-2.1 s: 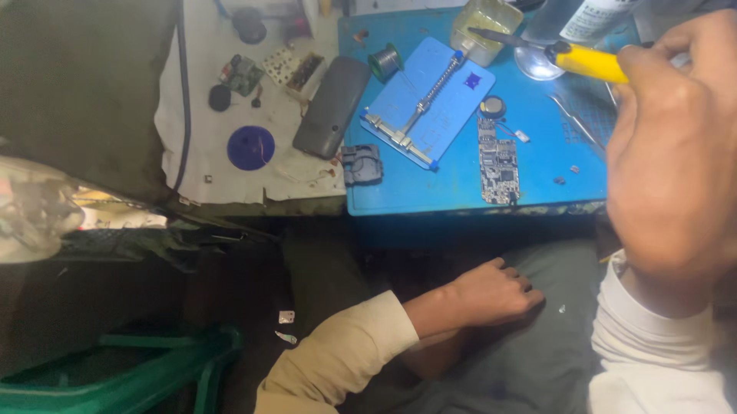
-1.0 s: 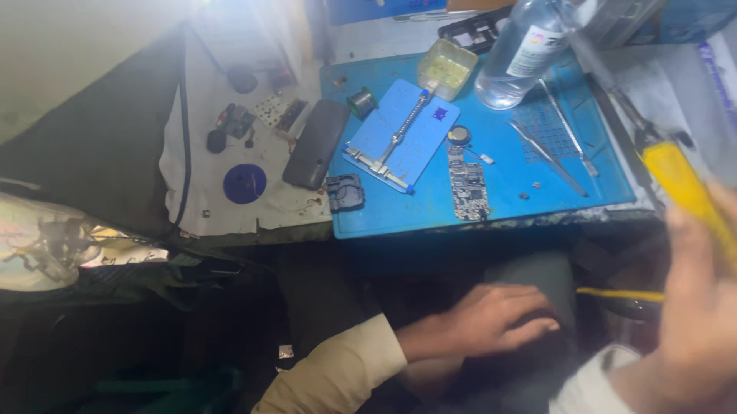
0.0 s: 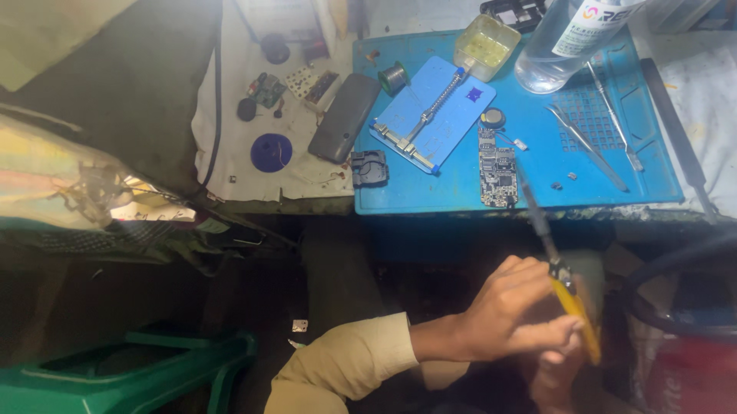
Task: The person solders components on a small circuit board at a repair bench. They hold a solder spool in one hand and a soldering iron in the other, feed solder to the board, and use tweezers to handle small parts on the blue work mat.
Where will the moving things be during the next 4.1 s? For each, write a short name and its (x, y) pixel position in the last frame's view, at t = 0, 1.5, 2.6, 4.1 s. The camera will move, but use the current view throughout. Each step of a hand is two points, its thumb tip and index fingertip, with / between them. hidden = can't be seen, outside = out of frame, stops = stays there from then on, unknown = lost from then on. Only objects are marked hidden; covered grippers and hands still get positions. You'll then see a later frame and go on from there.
yellow-handled soldering iron: (562, 281) (700, 279) (695, 273) (694, 277)
green spool of solder wire: (394, 78) (381, 80) (505, 260) (544, 242)
left hand: (570, 328)/(566, 298) (384, 70)/(372, 58) (532, 273)/(436, 216) (568, 269)/(474, 242)
right hand: (561, 349)/(563, 303) outside/(702, 310) (735, 290)/(700, 304) outside/(693, 305)

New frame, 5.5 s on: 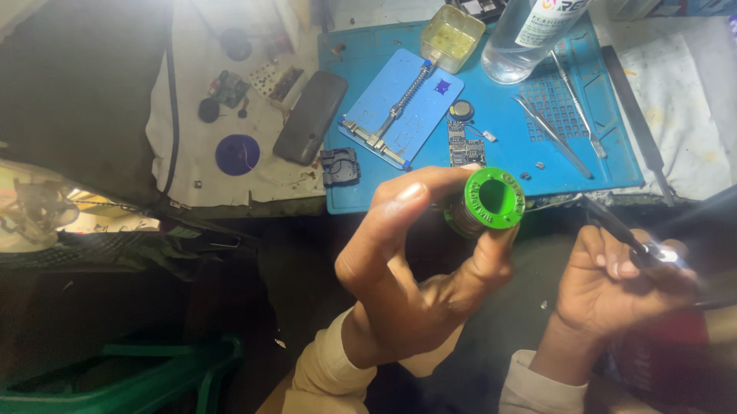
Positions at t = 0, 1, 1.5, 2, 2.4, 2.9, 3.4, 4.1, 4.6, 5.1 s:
yellow-handled soldering iron: (652, 253) (655, 256) (658, 260) (661, 259) (691, 254) (630, 227) (598, 214) (591, 211) (594, 210) (594, 201)
green spool of solder wire: (486, 202) (480, 204) (473, 197) (459, 193) (425, 168) (400, 106) (385, 107) stops
left hand: (512, 227)/(416, 198) (507, 231)/(401, 202) (500, 224)/(405, 190) (488, 221)/(381, 190) (453, 192)/(346, 153) (417, 108)/(339, 69) (407, 117)/(316, 77) (401, 119)/(308, 80) stops
right hand: (685, 276)/(655, 272) (694, 280)/(657, 274) (697, 282)/(656, 278) (701, 283)/(663, 272) (724, 298)/(684, 274) (679, 284)/(676, 255) (642, 254)/(649, 229) (632, 251)/(639, 233) (634, 254)/(643, 231) (635, 238)/(634, 220)

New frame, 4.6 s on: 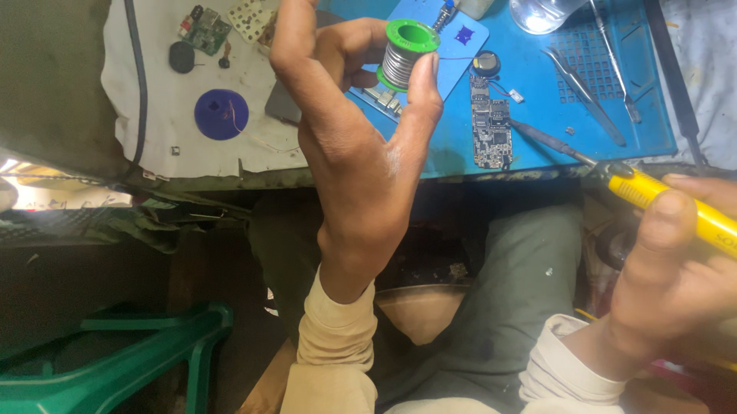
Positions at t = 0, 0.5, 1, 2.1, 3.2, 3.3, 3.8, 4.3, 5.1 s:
yellow-handled soldering iron: (622, 179) (623, 170) (695, 200) (635, 236) (600, 202) (597, 201) (625, 161) (696, 220) (679, 208)
green spool of solder wire: (408, 55) (409, 55) (389, 63) (403, 49) (414, 46) (415, 47) (410, 43) (408, 47) (410, 50)
left hand: (428, 69)/(323, 13) (429, 68)/(325, 15) (408, 70)/(286, 11) (418, 56)/(345, 4) (428, 52)/outside (428, 53)/(357, 1) (426, 48)/(359, 4) (422, 51)/outside (425, 54)/outside
right hand: (667, 227)/(670, 201) (671, 210)/(663, 191) outside/(712, 221) (650, 255)/(640, 248) (647, 243)/(651, 214) (641, 241)/(645, 214) (674, 213)/(660, 212) outside/(688, 264) outside/(682, 242)

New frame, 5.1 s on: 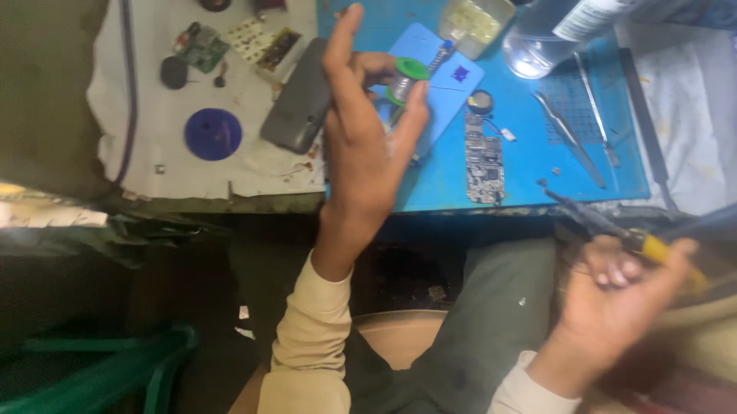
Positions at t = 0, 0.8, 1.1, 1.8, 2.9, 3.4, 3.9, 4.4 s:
yellow-handled soldering iron: (645, 244) (589, 238) (595, 235) (699, 277) (514, 256) (513, 225) (521, 228) (515, 229)
green spool of solder wire: (407, 83) (408, 81) (408, 80) (411, 93) (410, 130) stops
flat metal file: (646, 127) (646, 127) (646, 127) (646, 127) (646, 127) (646, 127) (626, 118) (635, 238)
left hand: (422, 88)/(351, 21) (432, 86)/(358, 23) (430, 85)/(357, 23) (429, 88)/(389, 22) (518, 278)/(518, 258) (509, 241)/(509, 231) (517, 240)/(515, 236) (516, 236)/(507, 240)
right hand: (700, 255)/(648, 277) (630, 283)/(643, 254) (639, 281)/(649, 251) (714, 339)/(658, 324) (526, 267)/(505, 279) (693, 278)/(660, 278) (624, 146)/(634, 142) (624, 270)/(633, 247)

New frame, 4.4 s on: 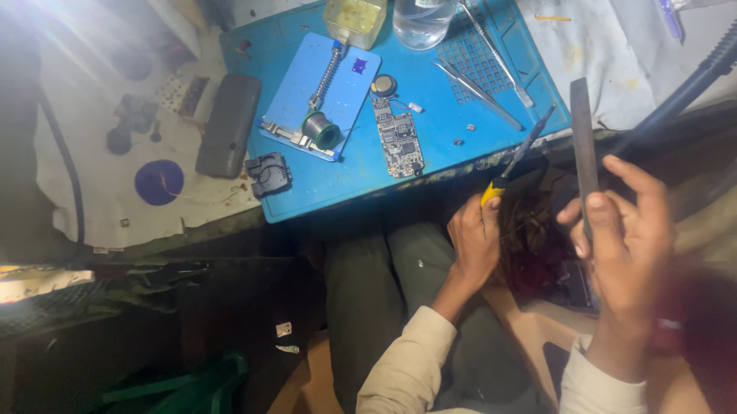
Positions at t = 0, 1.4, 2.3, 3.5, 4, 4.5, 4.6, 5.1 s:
yellow-handled soldering iron: (495, 189) (505, 186) (508, 186) (512, 182) (511, 185) (508, 182) (508, 182) (514, 183)
flat metal file: (587, 167) (571, 147) (566, 143) (561, 140) (552, 124) (654, 37) (627, 47) (570, 62)
left hand: (495, 196)/(493, 201) (506, 195)/(502, 198) (511, 193)/(505, 198) (512, 191)/(512, 201) (514, 193)/(511, 201) (509, 185)/(508, 193) (510, 184)/(509, 194) (517, 187)/(515, 193)
right hand: (597, 200)/(603, 175) (576, 176)/(585, 134) (579, 171)/(587, 127) (572, 161)/(580, 116) (569, 163)/(576, 116) (640, 104)/(658, 55) (637, 82)/(652, 42) (608, 199)/(592, 203)

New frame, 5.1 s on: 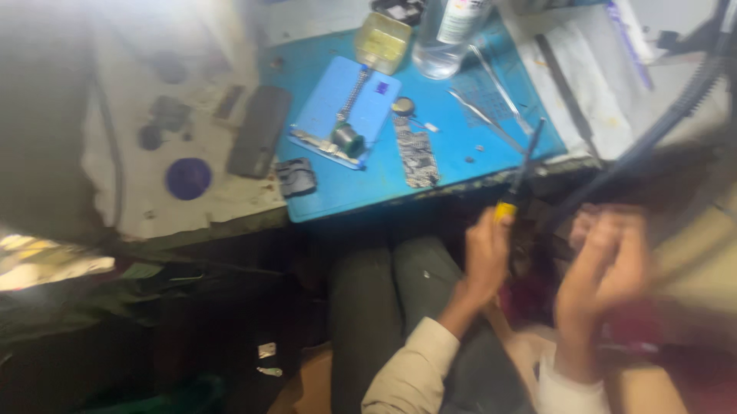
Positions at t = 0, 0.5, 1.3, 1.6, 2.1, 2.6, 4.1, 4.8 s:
yellow-handled soldering iron: (507, 207) (549, 232) (584, 125) (553, 144) (537, 155) (534, 164) stops
green spool of solder wire: (348, 140) (348, 140) (343, 123) (347, 131) (359, 127) (345, 137) (329, 137) (329, 135)
left hand: (509, 210)/(506, 216) (551, 257)/(540, 241) (353, 134)/(332, 108) (361, 147)/(341, 117) (363, 152)/(339, 96) (349, 159)/(347, 119) (343, 161)/(329, 131) (333, 159)/(325, 130)
right hand: (592, 222)/(578, 226) (538, 266)/(505, 267) (625, 147)/(594, 138) (579, 162)/(563, 151) (573, 160)/(547, 160) (563, 168)/(542, 171) stops

